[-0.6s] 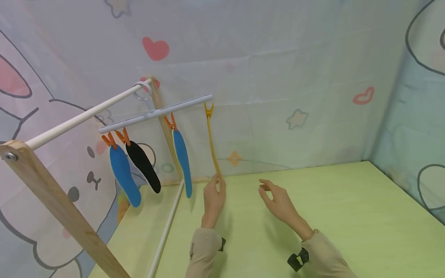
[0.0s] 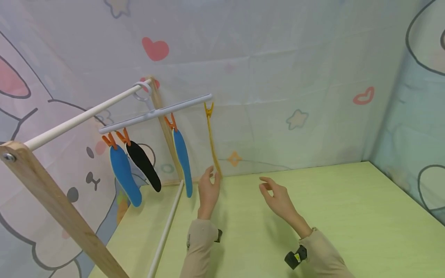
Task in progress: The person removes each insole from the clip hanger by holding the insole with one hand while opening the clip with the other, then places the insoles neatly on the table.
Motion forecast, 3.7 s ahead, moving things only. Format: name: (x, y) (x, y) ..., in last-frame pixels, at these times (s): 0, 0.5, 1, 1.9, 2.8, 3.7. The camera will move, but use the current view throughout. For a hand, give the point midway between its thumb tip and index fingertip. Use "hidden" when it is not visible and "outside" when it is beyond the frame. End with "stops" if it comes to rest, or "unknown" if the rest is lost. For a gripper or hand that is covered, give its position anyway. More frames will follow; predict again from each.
left hand: (215, 167) (213, 163) (214, 161) (215, 157) (216, 157) (213, 152)
right hand: (256, 180) (255, 178) (254, 171) (249, 163) (242, 156) (232, 146)

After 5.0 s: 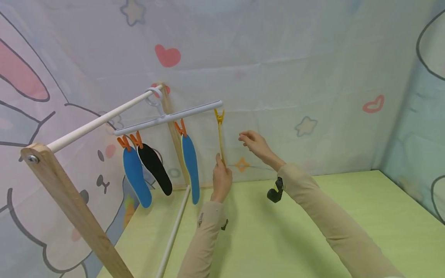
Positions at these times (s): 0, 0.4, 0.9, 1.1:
right hand: (238, 135) (235, 132) (231, 127) (229, 124)

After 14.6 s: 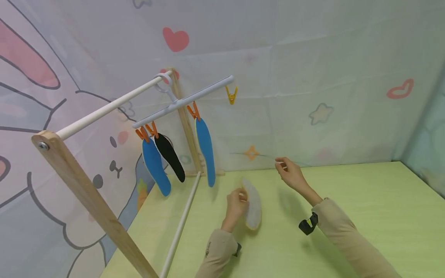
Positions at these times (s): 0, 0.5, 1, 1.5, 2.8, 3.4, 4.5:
left hand: (243, 195) (240, 198) (239, 198) (238, 197) (234, 191) (232, 183) (227, 169)

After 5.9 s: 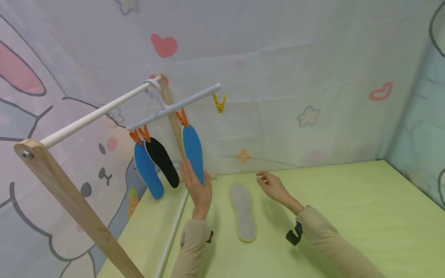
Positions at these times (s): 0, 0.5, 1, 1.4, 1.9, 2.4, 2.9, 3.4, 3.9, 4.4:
blue insole: (194, 158) (193, 158) (194, 157) (194, 157) (195, 158) (196, 158) (198, 159) (200, 159) (201, 159) (204, 160)
left hand: (197, 164) (195, 163) (195, 165) (196, 166) (197, 167) (198, 169) (199, 172) (201, 173) (204, 176) (207, 178)
right hand: (253, 174) (253, 174) (249, 171) (240, 164) (232, 160) (228, 158) (221, 155) (214, 151) (207, 144) (202, 138)

